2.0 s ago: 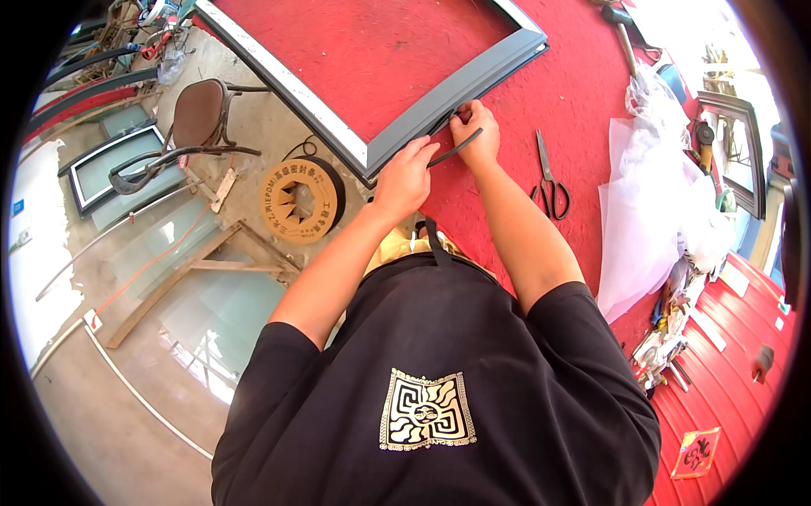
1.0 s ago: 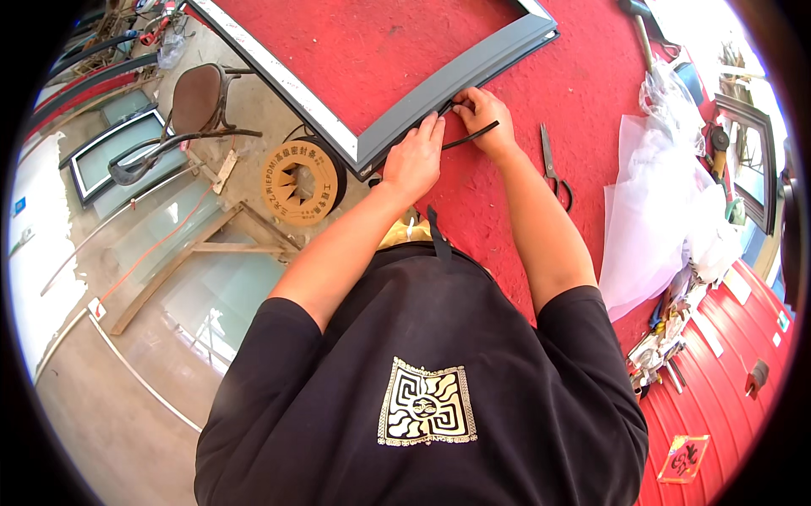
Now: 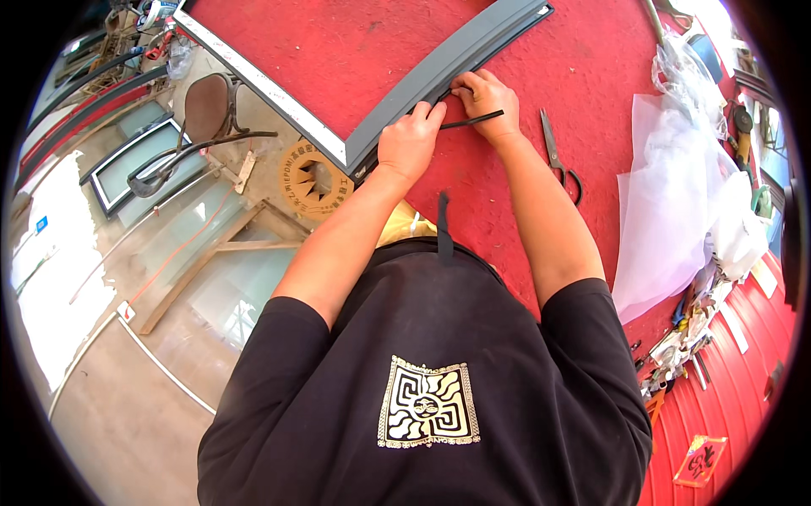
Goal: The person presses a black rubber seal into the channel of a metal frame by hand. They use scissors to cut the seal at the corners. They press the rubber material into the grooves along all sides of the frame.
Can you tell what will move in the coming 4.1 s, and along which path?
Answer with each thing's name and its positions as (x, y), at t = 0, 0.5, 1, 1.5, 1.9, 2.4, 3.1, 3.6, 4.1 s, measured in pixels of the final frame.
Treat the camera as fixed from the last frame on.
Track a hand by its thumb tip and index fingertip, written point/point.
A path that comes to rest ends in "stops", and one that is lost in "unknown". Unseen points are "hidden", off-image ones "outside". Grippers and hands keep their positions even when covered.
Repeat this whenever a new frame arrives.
left hand: (428, 121)/(440, 103) (424, 116)/(427, 112) (420, 124)/(431, 108) (426, 128)/(436, 107) (427, 120)/(432, 109) (428, 114)/(430, 112) (423, 118)/(431, 106) (424, 116)/(432, 101) (420, 131)/(425, 107)

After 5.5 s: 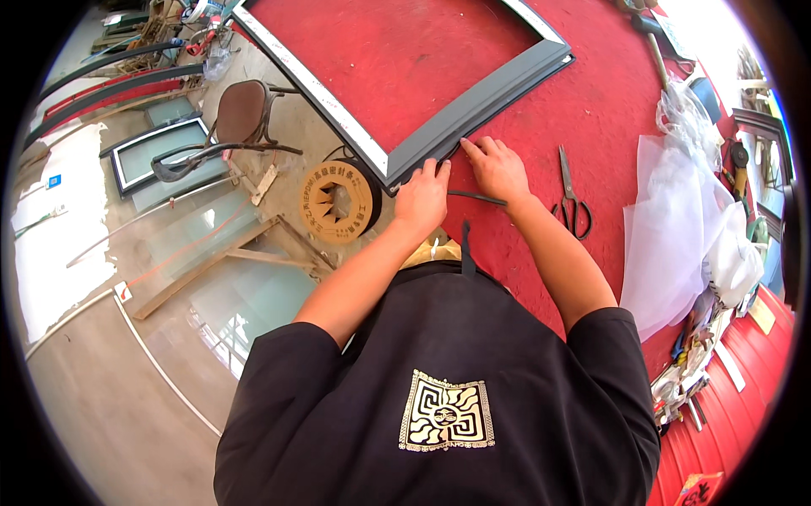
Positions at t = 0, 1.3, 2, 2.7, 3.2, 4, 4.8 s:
black rubber seal strip: (469, 195) (465, 198) (461, 198) (463, 203) (453, 213) (448, 233) (455, 210)
left hand: (438, 188)/(446, 160) (433, 195)/(436, 162) (431, 200)/(433, 166) (430, 201)/(431, 167) (425, 213)/(421, 180) (429, 240)/(435, 220) (430, 219)/(438, 193)
right hand: (478, 157)/(463, 136) (472, 156)/(461, 138) (459, 152)/(455, 148) (460, 163)/(447, 150) (460, 172)/(444, 151) (443, 190)/(428, 166) (487, 151)/(480, 123)

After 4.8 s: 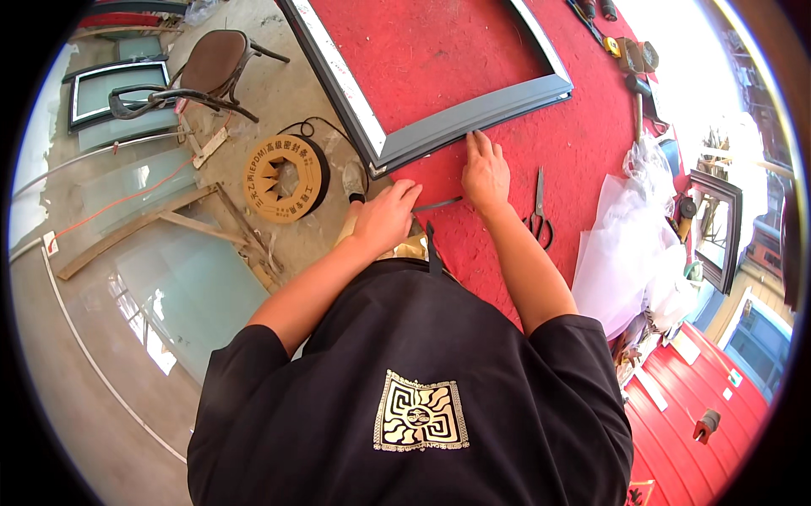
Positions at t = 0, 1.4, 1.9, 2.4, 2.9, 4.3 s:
black rubber seal strip: (432, 206) (443, 191) (444, 191) (439, 197) (428, 199) (478, 197)
left hand: (405, 211)/(418, 186) (414, 184)/(428, 151) (416, 185)/(426, 152) (411, 197)/(427, 166) (403, 203)/(415, 177) (345, 234)/(349, 225)
right hand: (472, 157)/(472, 129) (481, 158)/(477, 129) (489, 149)/(487, 123) (504, 144)/(503, 117) (514, 131)/(514, 111) (644, 196)/(635, 187)

